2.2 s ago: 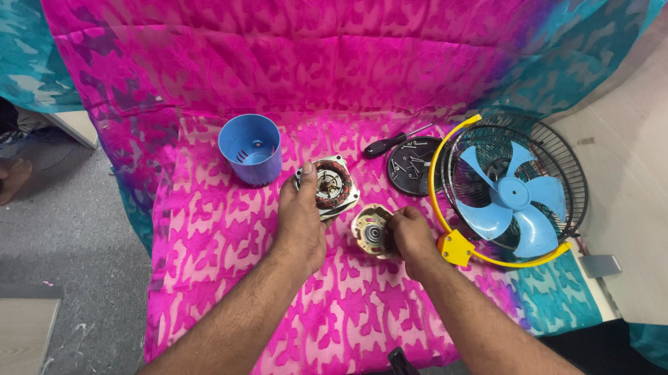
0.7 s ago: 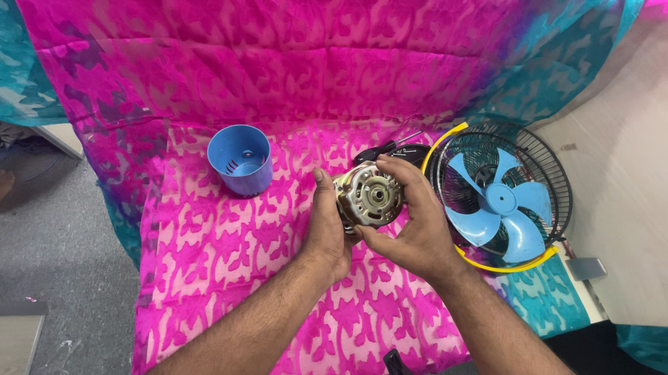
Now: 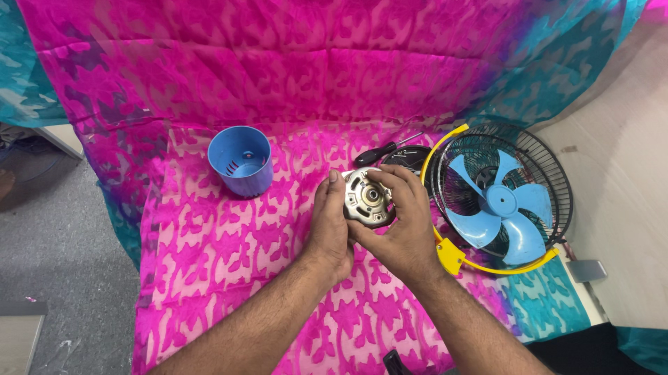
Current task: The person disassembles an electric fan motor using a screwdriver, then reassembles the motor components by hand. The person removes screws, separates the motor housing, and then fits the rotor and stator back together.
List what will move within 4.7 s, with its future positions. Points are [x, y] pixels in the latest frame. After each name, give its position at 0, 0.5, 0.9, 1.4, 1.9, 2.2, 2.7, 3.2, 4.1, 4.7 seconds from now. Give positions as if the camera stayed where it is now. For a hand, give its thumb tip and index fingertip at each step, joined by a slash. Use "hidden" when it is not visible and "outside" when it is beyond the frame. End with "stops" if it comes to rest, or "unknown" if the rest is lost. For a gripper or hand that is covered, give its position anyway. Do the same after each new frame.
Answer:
fan motor body with copper windings: [353, 200] [366, 211] [366, 212] [367, 207] [370, 205] [370, 204] [364, 205] [357, 204] [364, 204] [366, 206]
left hand: [331, 172]/[348, 176] [337, 176]/[357, 177] [338, 178]/[355, 179] [336, 174]/[357, 175] [337, 173]/[350, 167] [336, 169]/[350, 165] [360, 184]/[352, 174] [364, 194]/[337, 171] [332, 174]/[341, 173] [367, 197]/[342, 176]
right hand: [350, 224]/[371, 176] [394, 192]/[382, 172] [393, 191]/[382, 173] [389, 198]/[406, 167] [401, 187]/[401, 174] [399, 186]/[406, 172] [391, 190]/[392, 176] [384, 189]/[385, 174] [398, 190]/[401, 181] [394, 192]/[401, 179]

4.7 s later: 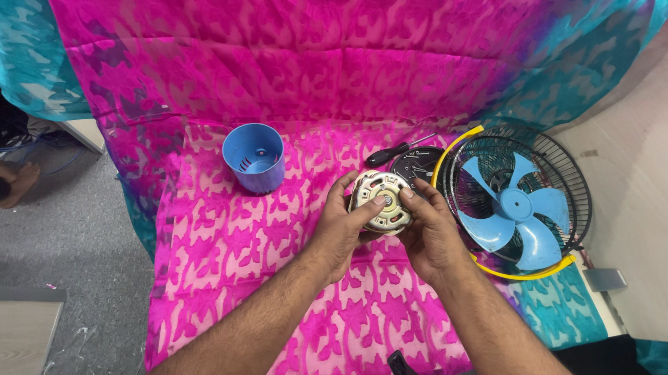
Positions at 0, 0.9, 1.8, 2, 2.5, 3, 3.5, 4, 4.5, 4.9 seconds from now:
fan motor body with copper windings: [378, 206] [357, 209] [361, 204] [362, 203] [383, 200] [403, 198] [403, 199] [389, 198] [389, 203] [394, 217]
round metal motor end cover: [383, 202] [363, 202] [366, 197] [366, 197] [388, 192] [408, 190] [408, 191] [393, 191] [393, 196] [399, 211]
left hand: [379, 197]/[354, 175] [358, 196]/[345, 182] [362, 188]/[350, 178] [362, 188]/[351, 178] [381, 181]/[371, 175] [396, 176]/[390, 173] [398, 178]/[393, 174] [381, 177]/[379, 178] [382, 184]/[377, 182] [391, 197]/[383, 193]
right hand: [407, 192]/[414, 180] [401, 170]/[403, 172] [404, 171]/[404, 166] [408, 166]/[407, 159] [443, 179]/[443, 174] [441, 207]/[445, 201] [433, 209]/[439, 208] [424, 195]/[426, 189] [421, 190]/[424, 184] [405, 178]/[409, 174]

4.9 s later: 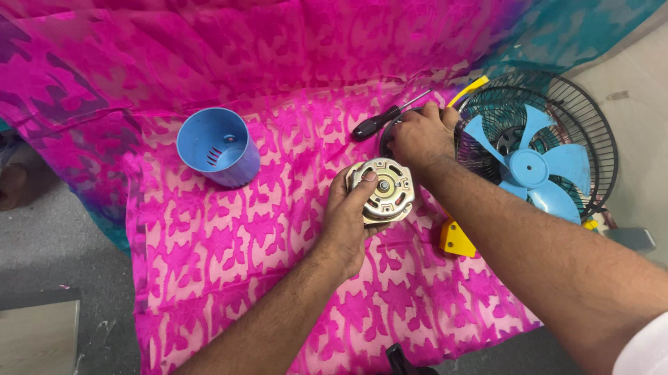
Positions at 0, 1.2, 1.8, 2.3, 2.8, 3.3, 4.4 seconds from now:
fan motor body with copper windings: [378, 196] [389, 198] [388, 196] [369, 203] [361, 193] [362, 198] [366, 193]
round metal motor end cover: [383, 189] [394, 192] [392, 191] [372, 196] [357, 178] [360, 184] [346, 187]
left hand: [371, 175]/[364, 169] [385, 174]/[374, 168] [383, 174]/[375, 164] [366, 182]/[356, 172] [341, 164]/[357, 169] [338, 170]/[359, 182] [357, 221]/[350, 212]
right hand: [392, 146]/[396, 141] [428, 168]/[430, 157] [431, 168]/[427, 156] [405, 165]/[405, 147] [396, 190]/[379, 186] [370, 211]/[373, 184] [358, 206]/[383, 184]

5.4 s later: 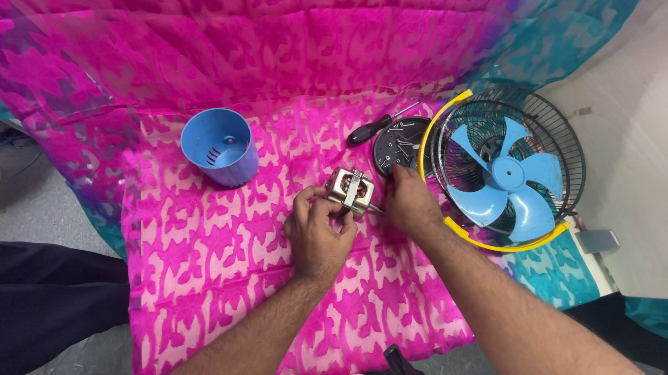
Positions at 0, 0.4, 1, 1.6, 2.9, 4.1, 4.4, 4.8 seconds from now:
right hand: [392, 186]/[395, 165] [396, 175]/[395, 169] [391, 165]/[396, 164] [365, 215]/[365, 212] [364, 214]/[368, 210] [363, 214]/[374, 202] [361, 215]/[368, 209] [360, 215]/[365, 210]

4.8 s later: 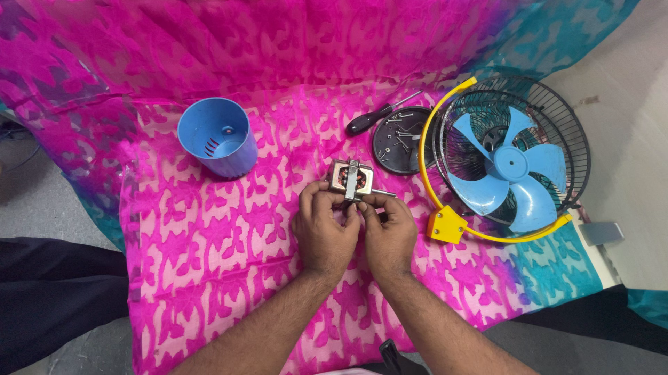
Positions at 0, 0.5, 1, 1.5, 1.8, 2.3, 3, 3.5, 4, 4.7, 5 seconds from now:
right hand: [361, 206]/[366, 201] [361, 208]/[366, 201] [361, 206]/[368, 198] [362, 203]/[371, 192] [362, 209]/[366, 199] [363, 207]/[364, 199] [359, 203]/[362, 200] [359, 201]/[358, 201] [362, 203]/[360, 202] [361, 207]/[377, 182] [363, 208]/[367, 168]

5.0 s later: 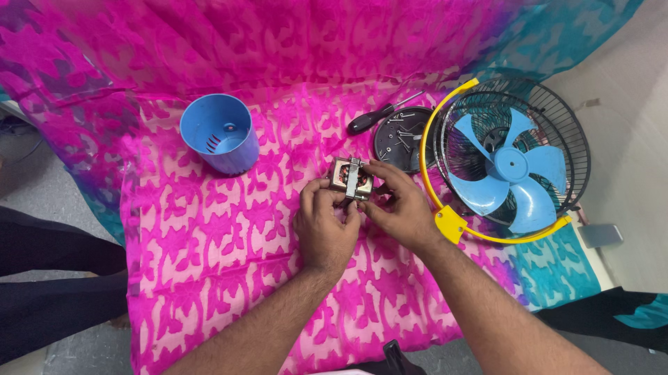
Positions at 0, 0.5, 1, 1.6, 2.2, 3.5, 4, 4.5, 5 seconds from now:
fan motor body with copper windings: [354, 178] [354, 179] [354, 177] [353, 177] [353, 178] [348, 182] [349, 192] [354, 188] [362, 185]
round metal motor end cover: [340, 175] [341, 175] [339, 173] [340, 173] [339, 173] [336, 178] [334, 188] [340, 179] [344, 178]
left hand: [352, 208]/[338, 196] [353, 208]/[338, 196] [351, 207]/[338, 194] [352, 208]/[338, 195] [350, 207]/[337, 195] [339, 212]/[329, 199] [348, 190]/[337, 168] [351, 206]/[347, 186] [352, 210]/[352, 189]
right hand: [365, 205]/[370, 165] [371, 183]/[367, 166] [367, 192]/[369, 167] [366, 188]/[370, 165] [363, 193]/[368, 164] [345, 210]/[354, 160] [346, 217]/[356, 164] [351, 214]/[360, 171] [397, 152]/[402, 141]

